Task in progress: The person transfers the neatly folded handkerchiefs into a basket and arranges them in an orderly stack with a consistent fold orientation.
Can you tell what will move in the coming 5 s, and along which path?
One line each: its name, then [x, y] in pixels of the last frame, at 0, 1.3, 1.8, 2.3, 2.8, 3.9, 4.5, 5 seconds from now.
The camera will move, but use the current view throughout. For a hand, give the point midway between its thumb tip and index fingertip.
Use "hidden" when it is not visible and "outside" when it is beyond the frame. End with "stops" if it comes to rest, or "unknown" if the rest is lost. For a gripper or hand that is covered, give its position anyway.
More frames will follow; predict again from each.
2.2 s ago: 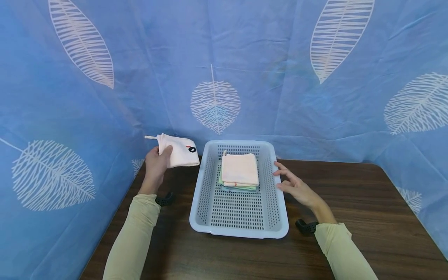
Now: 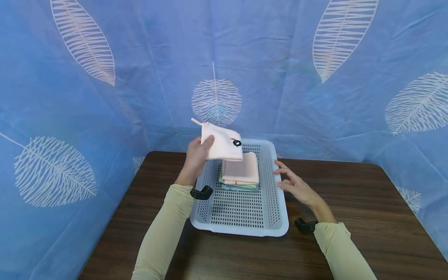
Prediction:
folded pale pink handkerchief with black emblem: [223, 144] [245, 151] [244, 152] [244, 156] [243, 159] [241, 164] stops
left hand: [218, 136] [242, 142] [240, 144] [240, 145] [239, 148] [237, 157] [232, 155] [234, 154]

